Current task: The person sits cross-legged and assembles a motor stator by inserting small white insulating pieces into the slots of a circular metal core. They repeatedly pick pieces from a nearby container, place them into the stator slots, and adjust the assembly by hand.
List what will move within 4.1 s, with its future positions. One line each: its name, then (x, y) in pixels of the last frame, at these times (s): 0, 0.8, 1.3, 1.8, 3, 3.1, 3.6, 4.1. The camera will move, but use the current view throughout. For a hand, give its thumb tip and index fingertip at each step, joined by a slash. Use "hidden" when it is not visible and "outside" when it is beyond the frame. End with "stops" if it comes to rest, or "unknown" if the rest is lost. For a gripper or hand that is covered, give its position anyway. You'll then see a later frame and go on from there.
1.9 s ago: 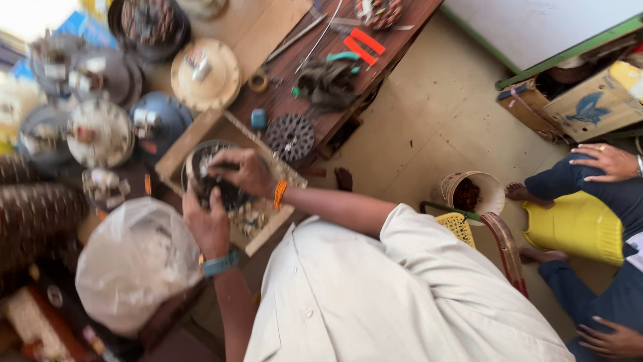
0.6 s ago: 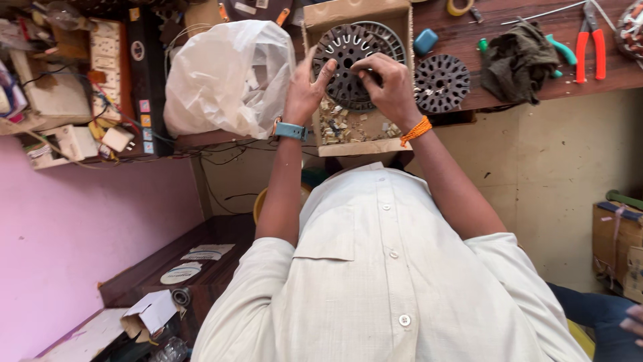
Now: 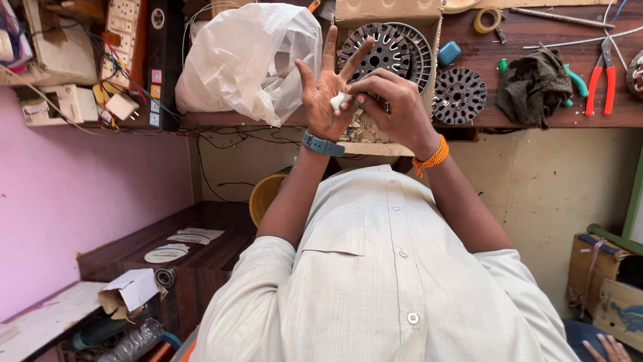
bunch of small white insulating pieces: (339, 102) (349, 115) (343, 112) (340, 102) hidden hidden hidden hidden
small white insulating piece: hidden hidden (346, 98) (382, 86) (362, 81) (362, 84) (369, 91) (370, 108)
left hand: (292, 61)/(330, 28) (324, 71)/(380, 68) (331, 75)/(357, 70) (338, 81)/(329, 58) (361, 90)/(364, 74) (358, 89)/(357, 64) (365, 97)/(369, 83) (372, 114)/(368, 104)
right hand: (362, 96)/(356, 89) (355, 106)/(355, 98) (359, 89)/(357, 85) (390, 76)/(383, 76) (370, 87)/(363, 85) (371, 87)/(363, 84) (375, 94)/(373, 85) (371, 108)/(373, 107)

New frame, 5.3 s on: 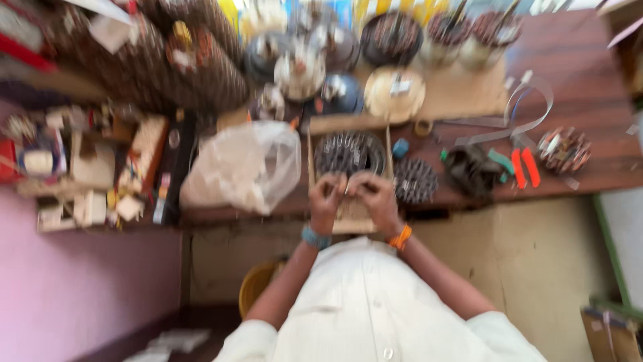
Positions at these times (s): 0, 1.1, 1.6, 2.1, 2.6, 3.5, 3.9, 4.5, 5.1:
dark slotted metal stator core: (342, 156) (347, 152) (345, 153) (349, 153) (341, 153) (366, 160) (350, 155) (341, 158) (335, 154)
left hand: (343, 184)/(342, 188) (344, 170)/(331, 145) (342, 171)/(334, 146) (347, 175)/(339, 144) (334, 178)/(330, 149) (374, 189)/(359, 150) (348, 177)/(343, 152) (332, 148)/(323, 146) (256, 154)/(288, 137)
right hand: (351, 189)/(351, 188) (354, 148)/(356, 148) (351, 152)/(352, 147) (354, 156)/(354, 152) (345, 157)/(346, 152) (377, 164)/(376, 161) (366, 172)/(362, 167) stops

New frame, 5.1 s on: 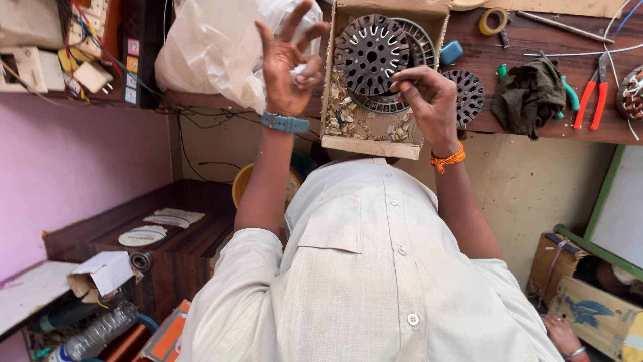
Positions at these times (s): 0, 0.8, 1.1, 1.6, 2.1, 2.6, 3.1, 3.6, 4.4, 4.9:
bunch of small white insulating pieces: (298, 74) (346, 89) (343, 92) (343, 85) (334, 85) hidden hidden hidden hidden hidden
small white insulating piece: hidden hidden hidden hidden (354, 90) (386, 86) (356, 113) (360, 102) (382, 75) (375, 62)
left hand: (257, 29)/(304, 9) (292, 63)/(334, 31) (294, 71)/(334, 40) (283, 70)/(326, 25) (291, 62)/(320, 30) (348, 86)/(357, 64) (360, 124)/(354, 112) (355, 104)/(354, 108) (364, 55)/(362, 37) (363, 78)/(358, 41)
right hand: (400, 83)/(395, 77) (354, 102)/(342, 84) (350, 110)/(336, 93) (349, 105)/(336, 91) (361, 89)/(355, 75) (390, 83)/(391, 74) (358, 113)/(358, 109) (361, 112)/(364, 102) (384, 80)/(386, 80) (380, 63)/(384, 64)

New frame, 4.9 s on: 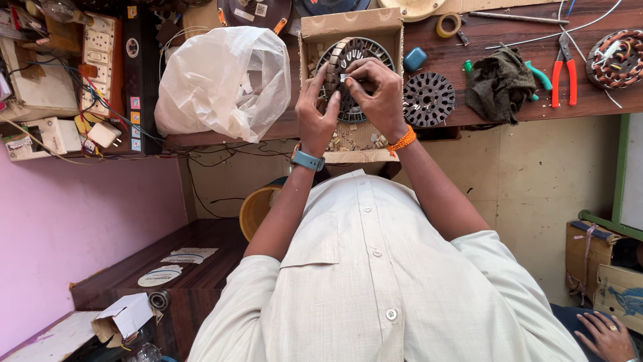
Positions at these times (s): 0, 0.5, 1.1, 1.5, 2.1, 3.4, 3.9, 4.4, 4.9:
dark slotted metal stator core: (337, 72) (346, 72) stops
small white insulating piece: (344, 78) (353, 73) (354, 63) (355, 62) hidden hidden hidden hidden hidden
small white insulating piece: hidden hidden hidden hidden hidden hidden (352, 109) (338, 122) (348, 114)
left hand: (337, 95)/(325, 64) (347, 83)/(340, 54) (348, 84)/(341, 56) (350, 81)/(343, 56) (350, 79)/(340, 52) (283, 92)/(312, 52) (344, 121)/(343, 99) (336, 124)/(330, 125) (341, 117)/(341, 115)
right hand: (349, 79)/(352, 79) (353, 72)/(357, 69) (361, 71)/(359, 66) (361, 70)/(362, 66) (357, 69)/(356, 60) (354, 101)/(349, 93) (356, 95)/(353, 96) (342, 120)/(343, 116) (351, 116)/(354, 112)

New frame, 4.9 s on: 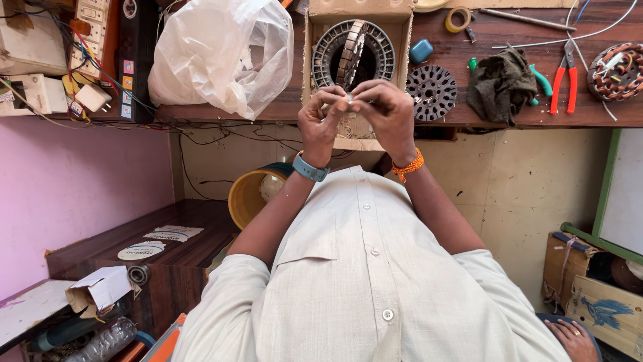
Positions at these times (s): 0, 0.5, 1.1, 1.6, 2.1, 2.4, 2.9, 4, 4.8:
bunch of small white insulating pieces: hidden hidden hidden hidden (299, 97) (316, 116) hidden hidden hidden
small white insulating piece: (349, 99) (354, 57) (348, 53) hidden hidden hidden hidden hidden hidden
small white insulating piece: hidden hidden hidden hidden hidden hidden (352, 82) (328, 105) (357, 69)
left hand: (342, 101)/(342, 100) (347, 85)/(337, 63) (337, 85)/(328, 43) (345, 87)/(329, 43) (282, 59)/(310, 48) (272, 76)/(297, 34) (288, 86)/(317, 65) (331, 105)/(320, 111) (350, 87)/(334, 57)
right hand: (352, 101)/(356, 97) (357, 57)/(361, 58) (353, 58)/(354, 48) (351, 55)/(350, 48) (374, 54)/(369, 48) (329, 107)/(326, 96) (352, 80)/(355, 68) (335, 111)/(336, 102) (361, 69)/(364, 70)

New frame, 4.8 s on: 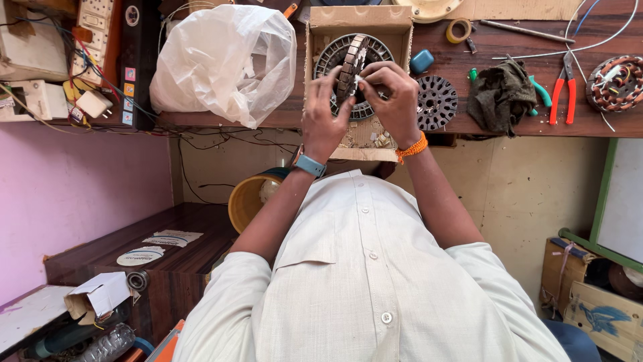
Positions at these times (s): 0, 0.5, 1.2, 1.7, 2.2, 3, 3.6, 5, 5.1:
small white insulating piece: hidden hidden hidden hidden hidden (318, 91) (356, 87) (359, 94) (354, 90)
left hand: (352, 97)/(336, 67) (356, 90)/(346, 62) (355, 92)/(345, 53) (356, 94)/(346, 53) (325, 73)/(316, 59) (259, 74)/(298, 42) (346, 107)/(344, 84) (313, 84)/(306, 72) (322, 80)/(310, 64)
right hand: (363, 80)/(366, 80) (365, 70)/(368, 71) (366, 73)/(369, 66) (361, 71)/(363, 65) (351, 78)/(346, 70) (336, 88)/(333, 76) (361, 86)/(355, 81) (361, 96)/(363, 98) (359, 90)/(363, 93)

